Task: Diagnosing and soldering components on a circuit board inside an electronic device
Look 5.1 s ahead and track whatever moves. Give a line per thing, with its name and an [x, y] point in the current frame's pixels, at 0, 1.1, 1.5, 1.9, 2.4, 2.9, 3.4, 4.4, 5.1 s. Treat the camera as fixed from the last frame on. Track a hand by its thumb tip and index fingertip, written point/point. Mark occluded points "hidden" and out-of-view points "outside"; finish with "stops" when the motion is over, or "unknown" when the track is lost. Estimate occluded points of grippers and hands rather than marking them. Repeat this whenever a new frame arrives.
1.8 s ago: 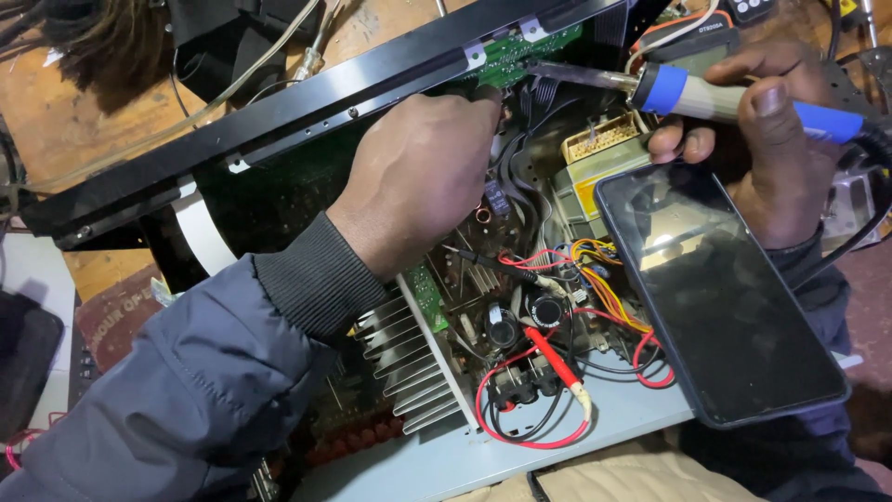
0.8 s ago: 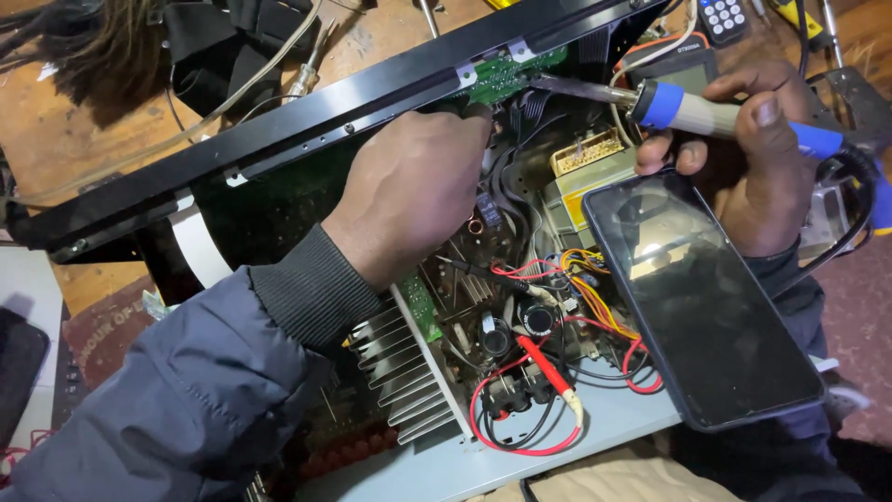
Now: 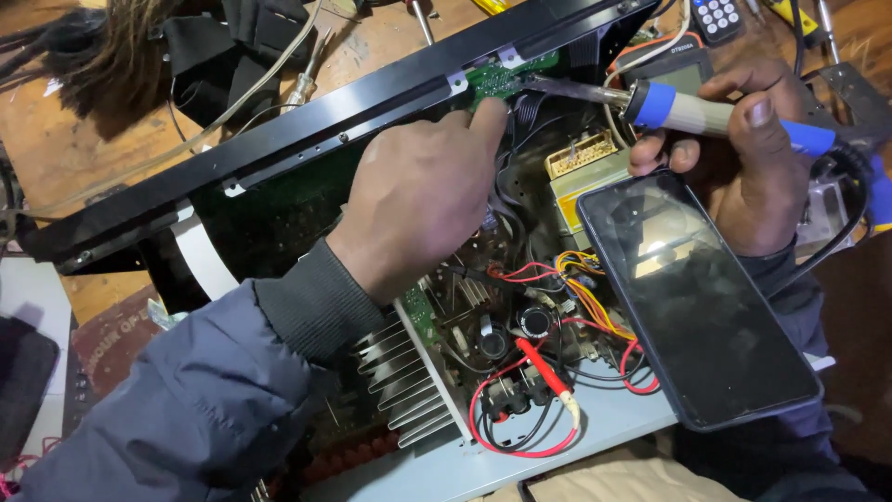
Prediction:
left hand: [469, 152]/[473, 151] [480, 128]/[483, 125] [481, 142]/[490, 125] [478, 151]/[510, 117] [472, 150]/[506, 128] [471, 140]/[513, 98] [471, 137]/[514, 96] [443, 167]/[442, 175] [448, 163]/[443, 181]
right hand: [753, 104]/[714, 94] [740, 107]/[716, 96] [739, 107]/[717, 96] [737, 106]/[715, 97] [727, 119]/[714, 102] [723, 122]/[711, 104] stops

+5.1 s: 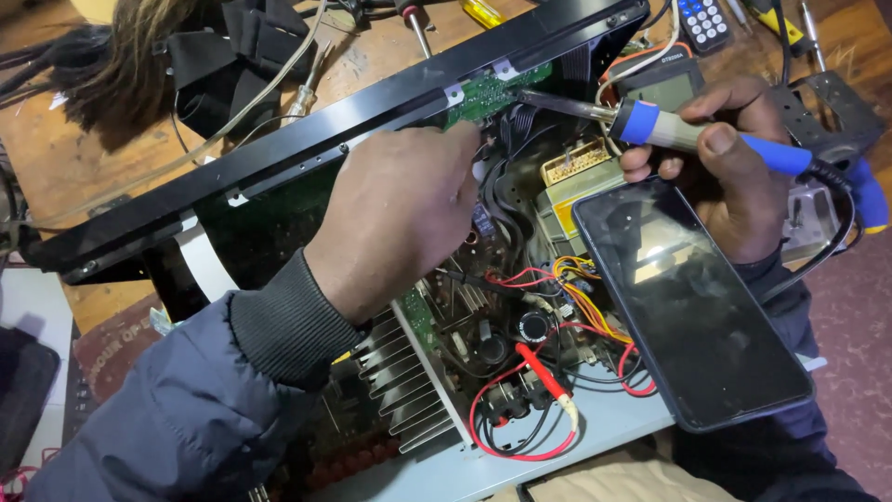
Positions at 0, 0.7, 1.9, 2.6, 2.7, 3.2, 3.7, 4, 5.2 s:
left hand: [446, 172]/[442, 190] [446, 162]/[464, 154] [447, 162]/[464, 154] [448, 156]/[465, 157] [448, 157]/[465, 155] [453, 156]/[464, 159] [452, 158]/[470, 146] [454, 144]/[471, 145] [447, 145]/[473, 137]
right hand: [705, 129]/[695, 116] [702, 134]/[695, 115] [719, 120]/[696, 108] [718, 120]/[694, 108] [719, 119]/[694, 106] [719, 120]/[698, 109] [733, 124]/[705, 105] stops

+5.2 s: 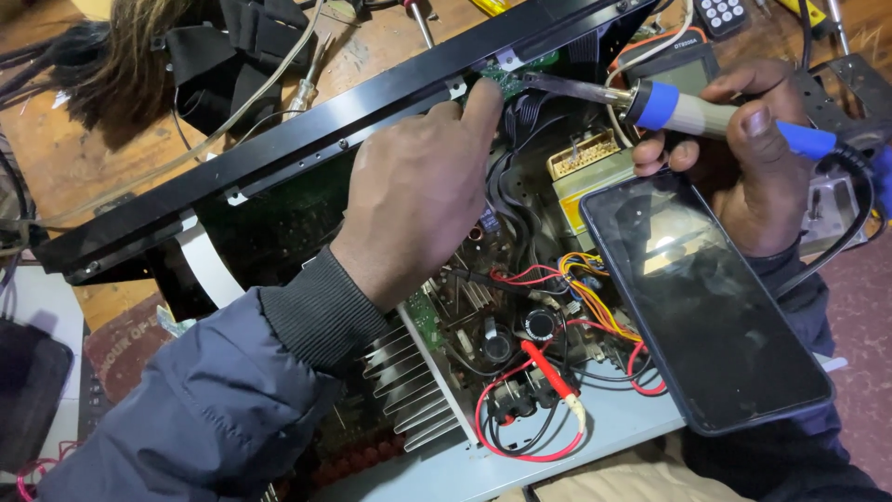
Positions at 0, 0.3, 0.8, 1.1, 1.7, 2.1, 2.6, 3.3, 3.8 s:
blue and grey soldering iron: [690, 113] [690, 113] [688, 114] [685, 116] [689, 113] [683, 113] [683, 115] [670, 113] [671, 114]
left hand: [448, 141]/[474, 132] [446, 143]/[471, 135] [454, 147]/[471, 139] [456, 145]/[469, 144] [463, 140]/[469, 143] [458, 160]/[464, 158] [385, 76]/[376, 125] [428, 121]/[429, 143] [437, 129]/[429, 134]
right hand: [745, 114]/[717, 94] [742, 114]/[719, 95] [738, 114]/[718, 95] [738, 111]/[716, 97] [752, 109]/[720, 93] [749, 115]/[716, 95] [741, 117]/[709, 94] [734, 117]/[703, 90] [745, 113]/[699, 92]

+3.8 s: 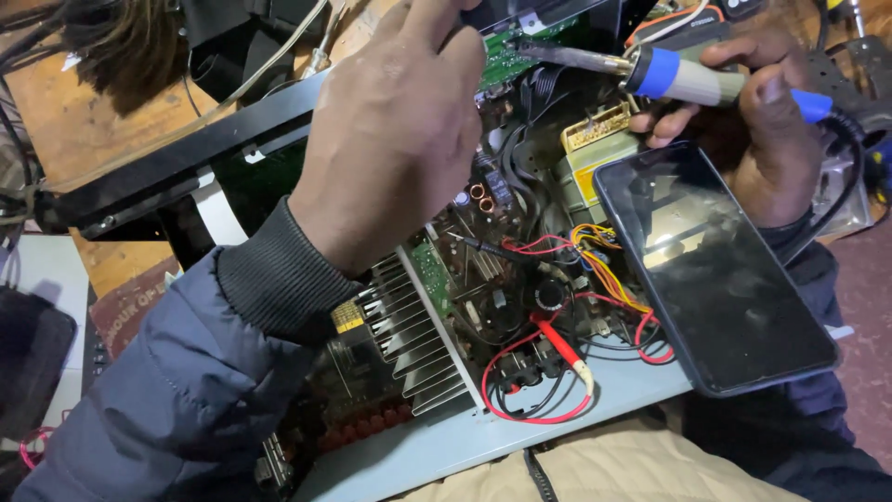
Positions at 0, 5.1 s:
left hand: [459, 87]/[452, 89] [373, 332]/[365, 231]

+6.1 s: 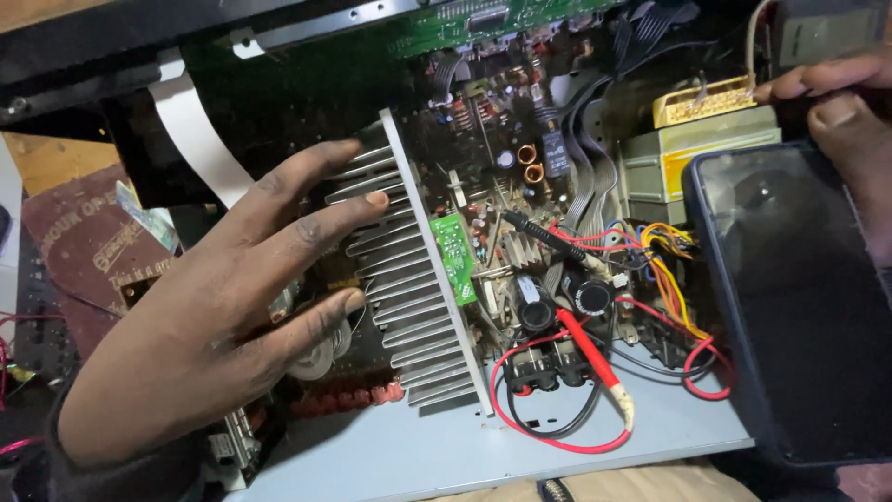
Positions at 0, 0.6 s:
right hand: [820, 98]/[816, 81] outside

